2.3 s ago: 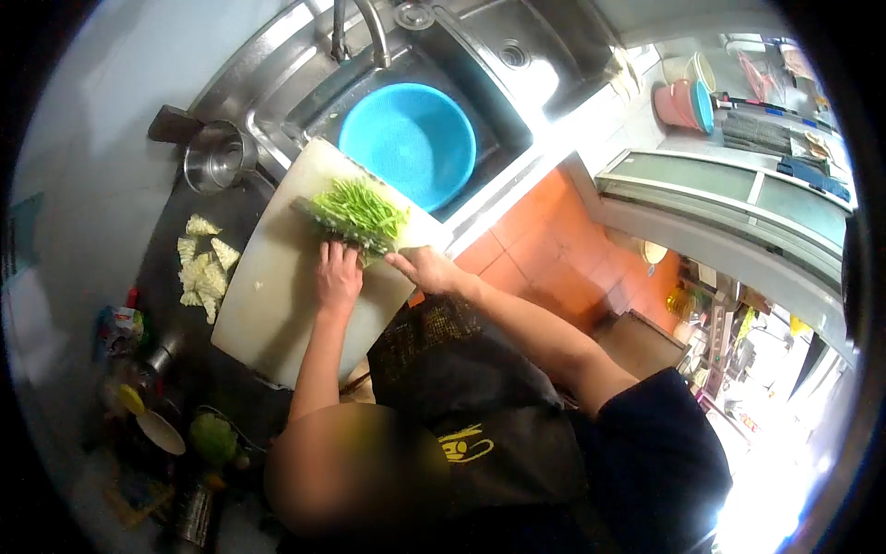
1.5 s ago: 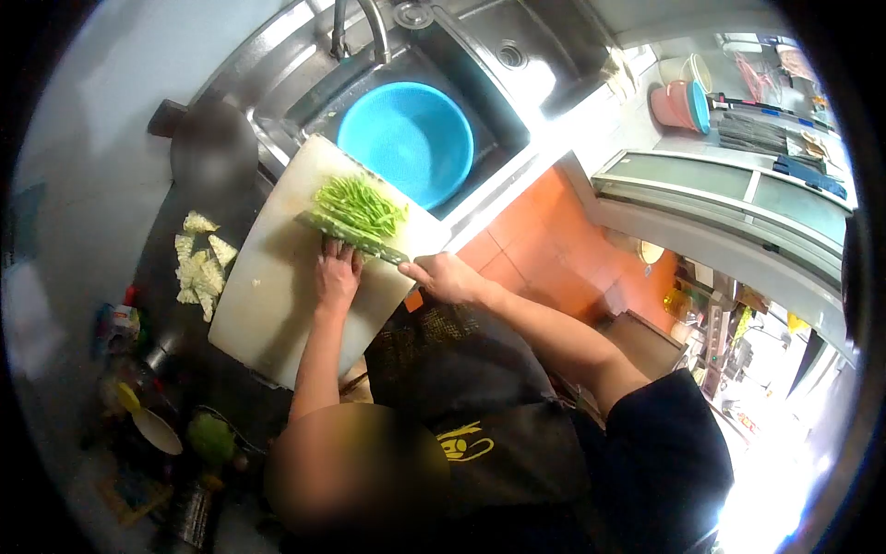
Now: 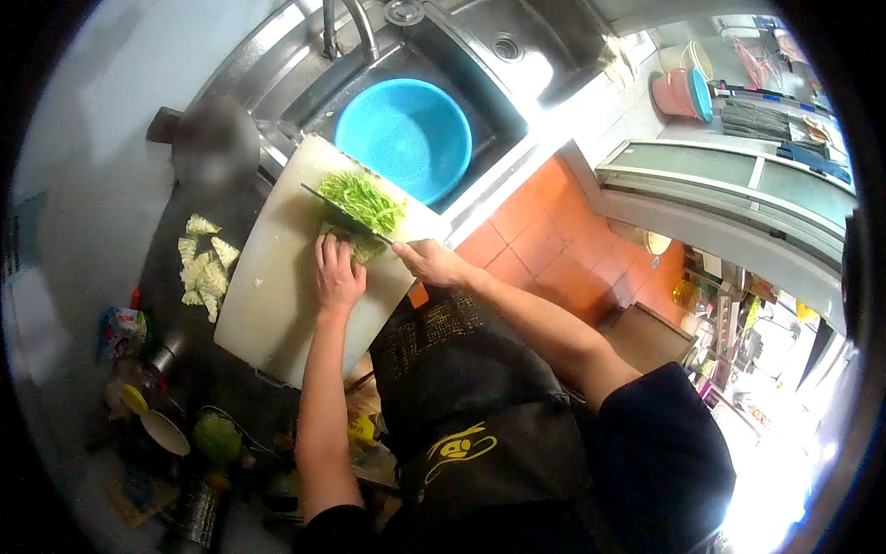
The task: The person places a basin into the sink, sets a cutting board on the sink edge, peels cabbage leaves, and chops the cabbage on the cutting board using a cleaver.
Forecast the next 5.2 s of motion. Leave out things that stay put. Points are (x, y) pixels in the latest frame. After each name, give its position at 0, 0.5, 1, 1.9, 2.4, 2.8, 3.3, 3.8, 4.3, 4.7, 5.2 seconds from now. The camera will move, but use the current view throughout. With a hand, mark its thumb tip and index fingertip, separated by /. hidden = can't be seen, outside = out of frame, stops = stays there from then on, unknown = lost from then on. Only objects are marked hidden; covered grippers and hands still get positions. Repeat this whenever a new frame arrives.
steel cleaver: (350, 216) (343, 235) (357, 246) (348, 245) (344, 238) (337, 231) (337, 239) (341, 246) (351, 261) (339, 242) (333, 245)
left hand: (355, 258)/(348, 240) (356, 261)/(348, 249) (356, 261)/(348, 246) (357, 259)/(348, 243) (356, 268)/(345, 257) (352, 267)/(346, 258) (351, 269)/(342, 262) (348, 277)/(346, 266) (351, 263)/(341, 253) (347, 273)/(343, 257) (346, 271)/(337, 259)
right hand: (396, 246)/(413, 270) (393, 259)/(415, 276) (402, 273)/(425, 292) (399, 276)/(420, 292) (392, 267)/(413, 286) (379, 262)/(398, 281) (380, 269)/(399, 284) (389, 277)/(405, 292) (399, 290)/(421, 306) (385, 275)/(403, 296) (376, 277)/(398, 295)

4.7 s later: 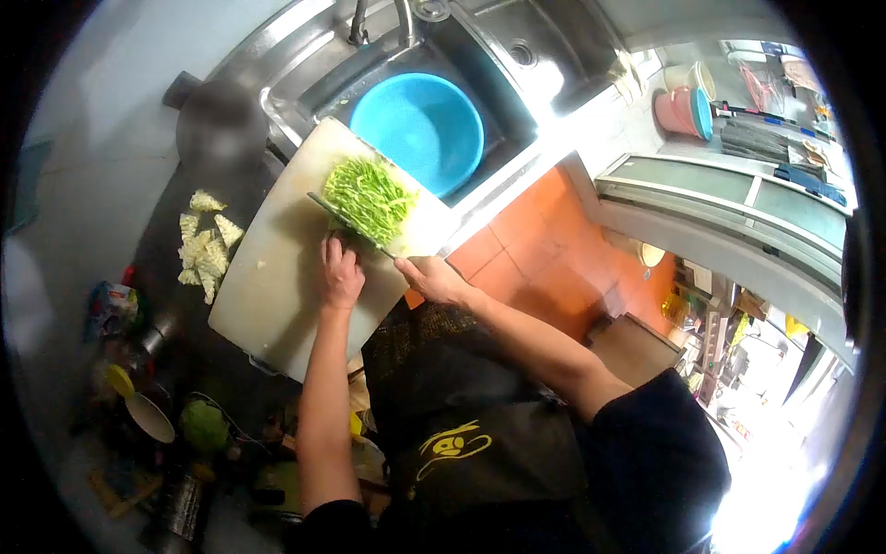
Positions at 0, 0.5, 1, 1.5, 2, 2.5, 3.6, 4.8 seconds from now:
steel cleaver: (352, 226) (345, 229) (357, 243) (359, 247) (353, 245) (354, 249) (350, 249) (346, 246)
left hand: (354, 260)/(352, 244) (353, 258)/(346, 245) (344, 258)/(343, 253) (347, 255)/(342, 242) (345, 256)/(340, 250) (341, 257)/(336, 239) (341, 259)/(337, 253) (342, 263)/(342, 258)
right hand: (398, 262)/(413, 285) (388, 264)/(407, 284) (399, 277)/(417, 295) (403, 282)/(421, 299) (398, 280)/(417, 298) (398, 284)/(418, 301) (393, 283)/(417, 301) (392, 279)/(409, 294)

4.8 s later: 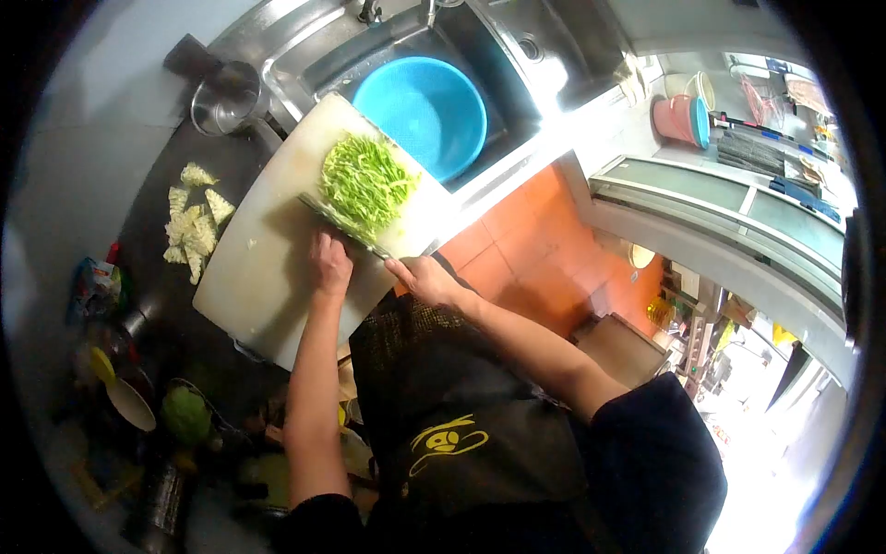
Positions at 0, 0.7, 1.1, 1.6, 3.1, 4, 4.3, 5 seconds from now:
steel cleaver: (343, 226) (335, 211) (347, 235) (347, 236) (397, 245) (406, 174) (377, 184) (238, 313)
pile of shredded cabbage: (367, 184) (366, 182) (365, 184) (365, 184) (379, 177) (369, 202) (347, 196) (239, 315)
left hand: (337, 245)/(337, 240) (335, 249)/(335, 245) (334, 249)/(334, 248) (335, 251)/(332, 240) (415, 270)/(397, 215) (374, 190)/(369, 150) (355, 200)/(327, 166) (248, 319)/(233, 309)
right hand: (391, 262)/(406, 280) (379, 252)/(395, 281) (394, 272)/(408, 294) (395, 275)/(411, 295) (438, 287)/(465, 266) (436, 227)/(447, 240) (407, 236)/(423, 251) (278, 344)/(299, 345)

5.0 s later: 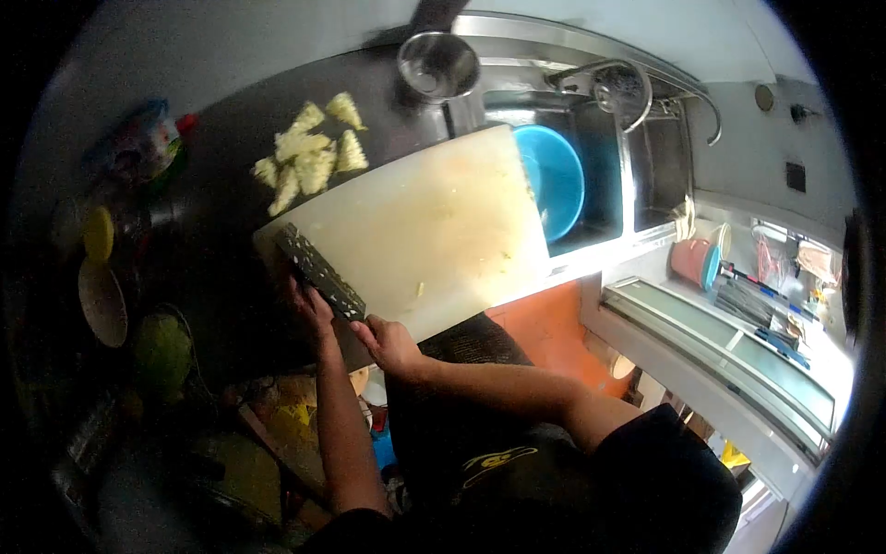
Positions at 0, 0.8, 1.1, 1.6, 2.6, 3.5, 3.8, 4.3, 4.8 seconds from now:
steel cleaver: (320, 271) (408, 253) (412, 250) (415, 244) (523, 242) (569, 247) (538, 255) (514, 266) (508, 274)
pile of shredded cabbage: (296, 274) (318, 268) stops
green cabbage head: (162, 355) (162, 355) (160, 344) (164, 349) (366, 287) (456, 240) (455, 246) (461, 249) (463, 248)
left hand: (308, 283)/(291, 265) (339, 278)/(287, 255) (174, 334)/(143, 366) (174, 342)/(147, 365) (325, 290)/(359, 256) (491, 256)/(434, 208) (471, 280)/(432, 241) stops
right hand: (357, 325)/(372, 334) (449, 304)/(452, 330) (454, 306)/(460, 332) (452, 303)/(455, 331) (541, 308)/(524, 337) (588, 309)/(572, 329) (570, 317)/(550, 331) (556, 328)/(537, 332) (552, 332)/(536, 335)

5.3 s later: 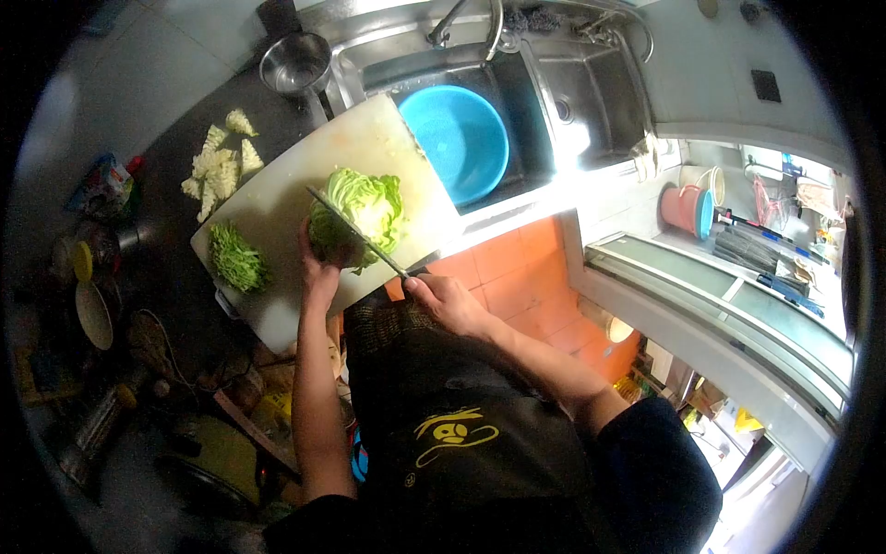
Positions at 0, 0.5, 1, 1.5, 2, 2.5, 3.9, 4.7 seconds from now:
steel cleaver: (354, 230) (347, 218) (350, 216) (357, 233) (365, 233) (375, 242) (336, 262) (347, 286)
cabbage half: hidden hidden hidden (336, 245) (324, 247) (322, 270) (322, 244) (304, 236)
left hand: (349, 241)/(309, 215) (343, 246)/(308, 227) (350, 242)/(308, 230) (320, 255)/(302, 233) (307, 222)/(283, 205) (301, 264)/(296, 256) (295, 257)/(300, 252) (276, 252)/(267, 260)
right hand: (409, 281)/(416, 294) (399, 262)/(413, 285) (387, 245)/(391, 266) (397, 264)/(408, 287) (402, 269)/(416, 290) (419, 274)/(425, 292) (386, 295)/(407, 326) (411, 318)/(428, 322)

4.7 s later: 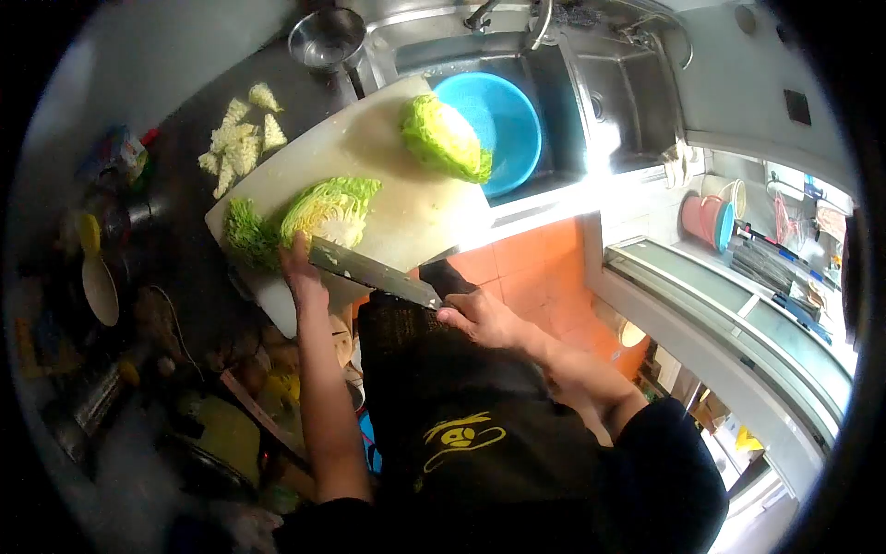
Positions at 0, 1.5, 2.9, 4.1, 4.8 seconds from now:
steel cleaver: (372, 273) (429, 236) (478, 233) (519, 229) (529, 224)
cabbage half: (327, 217) (335, 223) (334, 253) (349, 196) (355, 195)
loose cabbage leaf: hidden hidden (329, 183) (329, 183) (379, 134)
left hand: (297, 233)/(285, 240) (328, 243)/(303, 237) (341, 265)/(321, 201) (361, 242)/(359, 217) (355, 120)/(361, 111)
right hand: (440, 311)/(455, 316) (477, 279)/(482, 299) (519, 287)/(517, 312) (546, 289)/(541, 312) (553, 288)/(548, 310)

